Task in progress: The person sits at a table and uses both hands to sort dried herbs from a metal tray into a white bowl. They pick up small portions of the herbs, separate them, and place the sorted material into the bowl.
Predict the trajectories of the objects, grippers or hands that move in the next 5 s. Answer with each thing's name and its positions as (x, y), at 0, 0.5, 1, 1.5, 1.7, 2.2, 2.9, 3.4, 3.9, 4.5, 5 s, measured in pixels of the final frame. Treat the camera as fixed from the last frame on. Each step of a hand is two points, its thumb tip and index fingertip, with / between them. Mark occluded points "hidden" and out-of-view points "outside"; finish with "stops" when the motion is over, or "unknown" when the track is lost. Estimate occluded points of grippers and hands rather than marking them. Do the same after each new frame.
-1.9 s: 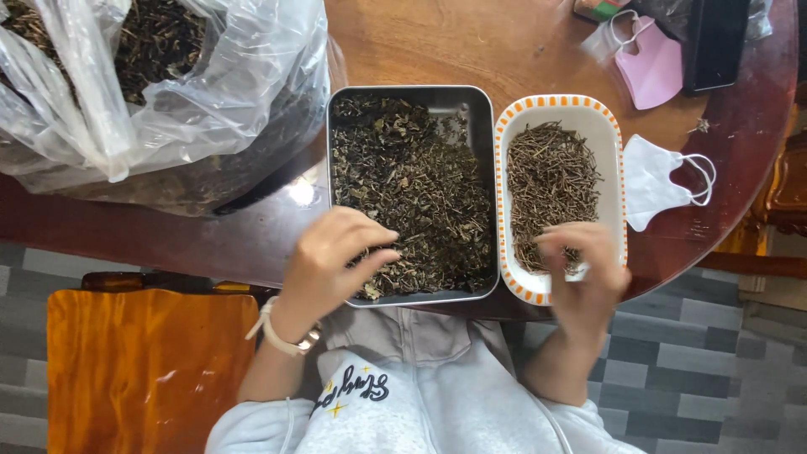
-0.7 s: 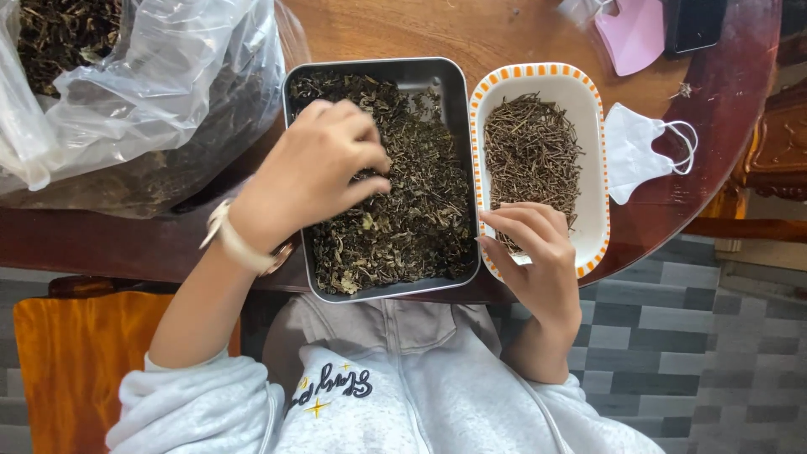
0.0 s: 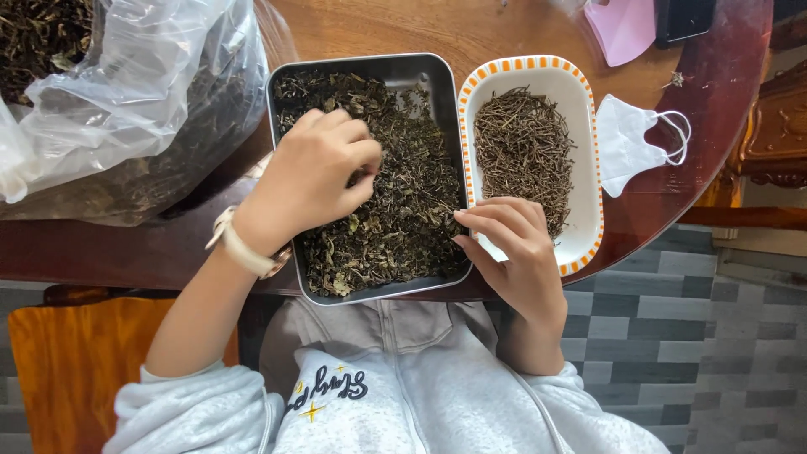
small dried herb sprig: hidden hidden hidden hidden (398, 211) (401, 254) (340, 227) (346, 222) (353, 222) (370, 229) (379, 233)
left hand: (369, 176)/(364, 174) (381, 175)/(379, 169) (372, 180)/(371, 172) (375, 174)/(369, 171) (392, 205)/(393, 205) (395, 259)/(394, 253) (333, 228)/(323, 223) (343, 228)/(337, 222) (347, 224)/(342, 221) (366, 226)/(368, 227) (374, 234)/(375, 233)
right hand: (457, 238)/(455, 218) (415, 158)/(417, 158) (428, 157)/(427, 152) (439, 171)/(444, 170) (437, 205)/(441, 207) (411, 251)/(409, 255) (359, 276)/(338, 241) (400, 208)/(388, 193) (376, 232)/(373, 230) (395, 223)/(394, 225) (391, 229)/(385, 235)

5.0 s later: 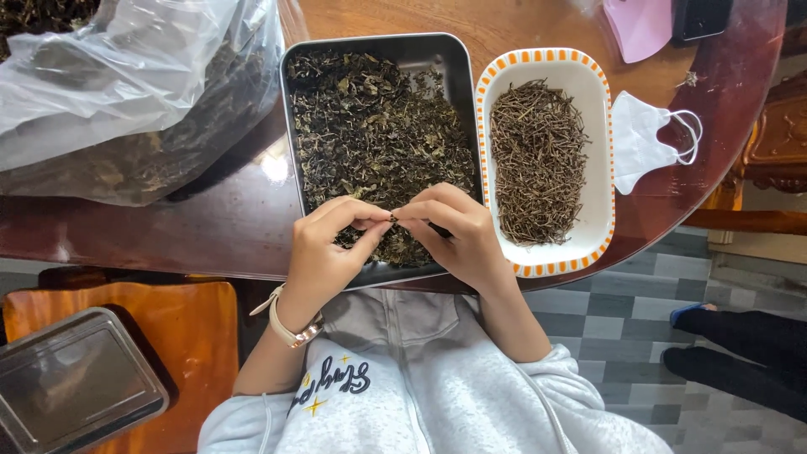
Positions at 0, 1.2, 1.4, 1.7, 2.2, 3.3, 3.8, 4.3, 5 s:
small dried herb sprig: (393, 218) (346, 199) (345, 199) (345, 199) (352, 200) (359, 201) (358, 201) (358, 201) (388, 218)
left hand: (387, 219)/(389, 218) (334, 197)/(333, 200) (334, 197)/(333, 202) (332, 199)/(333, 201) (343, 199)/(342, 201) (348, 200)/(346, 203) (350, 201)/(348, 204) (349, 202)/(347, 205) (381, 216)/(382, 218)
right hand: (405, 213)/(399, 220) (353, 248)/(339, 233) (387, 220)/(375, 215) (417, 192)/(412, 170) (369, 245)/(376, 249) (418, 203)/(414, 208) (387, 207)/(390, 216) (426, 200)/(424, 208) (396, 214)/(393, 216)

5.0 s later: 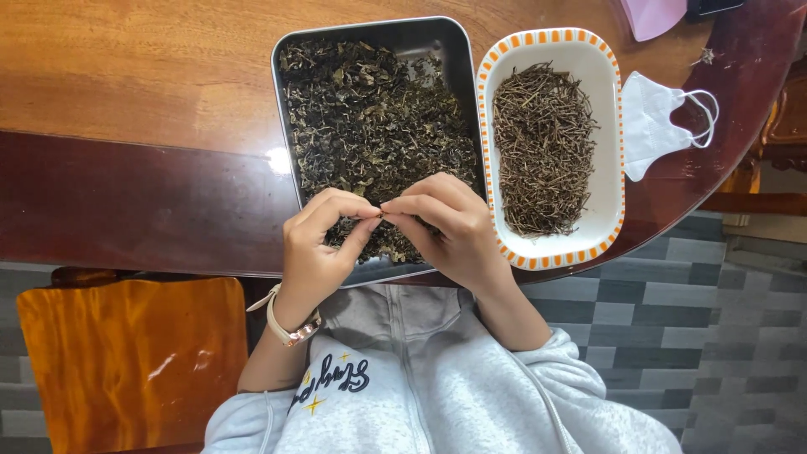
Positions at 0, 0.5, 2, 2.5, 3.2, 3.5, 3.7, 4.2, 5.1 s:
left hand: (375, 211)/(376, 214) (376, 215)/(370, 213) (407, 147)/(412, 146) (434, 177)/(419, 188) (386, 182)/(386, 188) (381, 177)/(383, 192) (377, 183)/(372, 199) (381, 173)/(378, 197) (398, 225)/(402, 216)
right hand: (389, 209)/(387, 212) (378, 220)/(376, 219) (547, 190)/(549, 186) (462, 215)/(466, 210) (445, 214)/(448, 220) (463, 203)/(461, 202) (467, 204)/(466, 205) (463, 210)/(464, 208) (423, 227)/(422, 236)

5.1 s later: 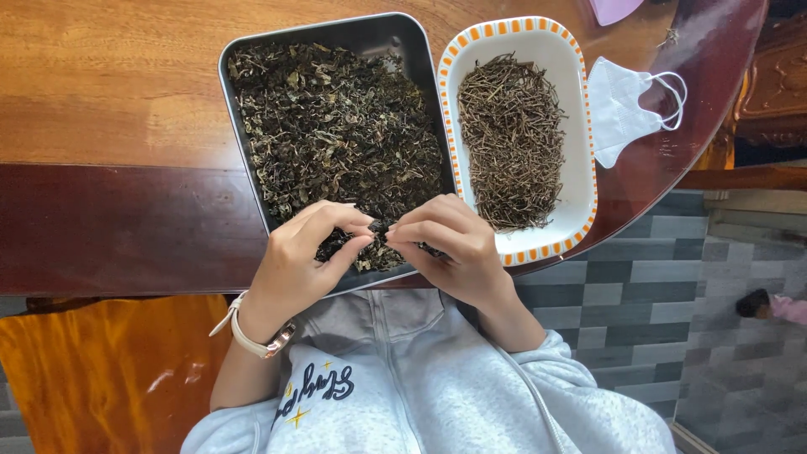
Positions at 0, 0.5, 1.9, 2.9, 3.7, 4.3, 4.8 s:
left hand: (367, 235)/(370, 225) (351, 197)/(345, 194) (348, 225)/(337, 226) (387, 254)/(382, 259) (405, 217)/(428, 166) (334, 169)/(345, 153) (383, 199)/(382, 200)
right hand: (391, 235)/(391, 245) (490, 196)/(483, 199) (390, 183)/(391, 190) (389, 256)/(388, 262) (509, 194)/(512, 184) (496, 200)/(496, 195) (489, 204)/(487, 195)

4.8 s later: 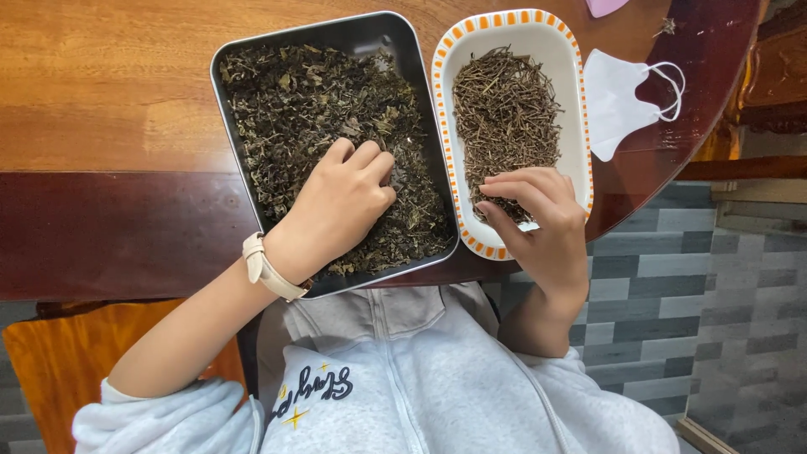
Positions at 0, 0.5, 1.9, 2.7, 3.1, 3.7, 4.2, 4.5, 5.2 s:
thin dried herb stem: hidden (366, 210) (381, 231) (378, 260) (382, 255) hidden hidden hidden hidden
left hand: (378, 198)/(377, 198) (354, 209)/(355, 214) (362, 246)/(355, 238) (380, 255)/(377, 262) (379, 259)/(363, 245) (376, 257)/(363, 236) (342, 232)/(342, 158) (356, 226)/(368, 189) (363, 224)/(362, 209)
right hand: (482, 200)/(480, 191) (392, 237)/(390, 233) (393, 229)/(394, 232) (375, 259)/(382, 266) (381, 251)/(391, 253) (411, 252)/(404, 259) (511, 182)/(522, 151) (488, 189)/(488, 164) (386, 201)/(383, 214)

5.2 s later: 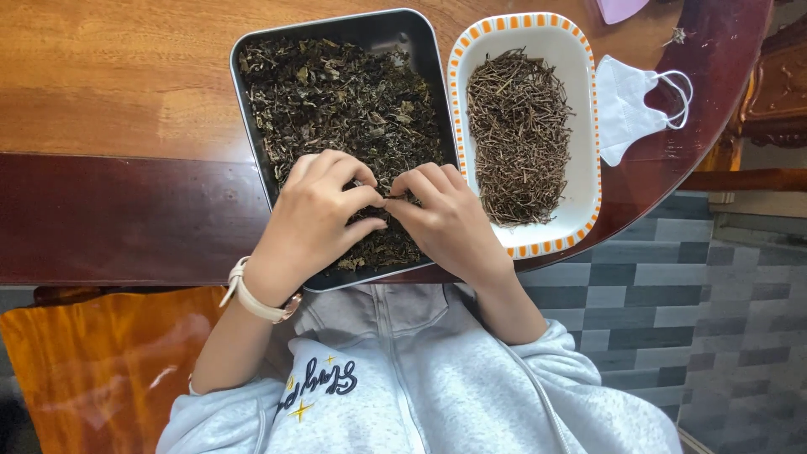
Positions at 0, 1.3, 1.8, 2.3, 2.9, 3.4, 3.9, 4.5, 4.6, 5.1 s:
dried herb stem with leaf bits: hidden (355, 177) (366, 204) (362, 207) (346, 191) (324, 193) (349, 211) (362, 221) (361, 219) (361, 209)
left hand: (374, 220)/(374, 206) (345, 181)/(346, 174) (365, 221)/(366, 202) (369, 221)/(361, 201) (330, 184)/(331, 187) (302, 188)/(299, 184) (346, 209)/(344, 211) (359, 215)/(354, 220) (359, 217)/(353, 221) (352, 205)/(351, 210)
right hand: (398, 199)/(395, 211) (381, 215)/(391, 227) (379, 200)/(374, 206) (375, 200)/(374, 211) (362, 211)/(362, 198) (380, 219)/(387, 224) (377, 215)/(382, 216) (366, 217)/(371, 220) (362, 220)/(366, 217) (372, 220)/(369, 204)

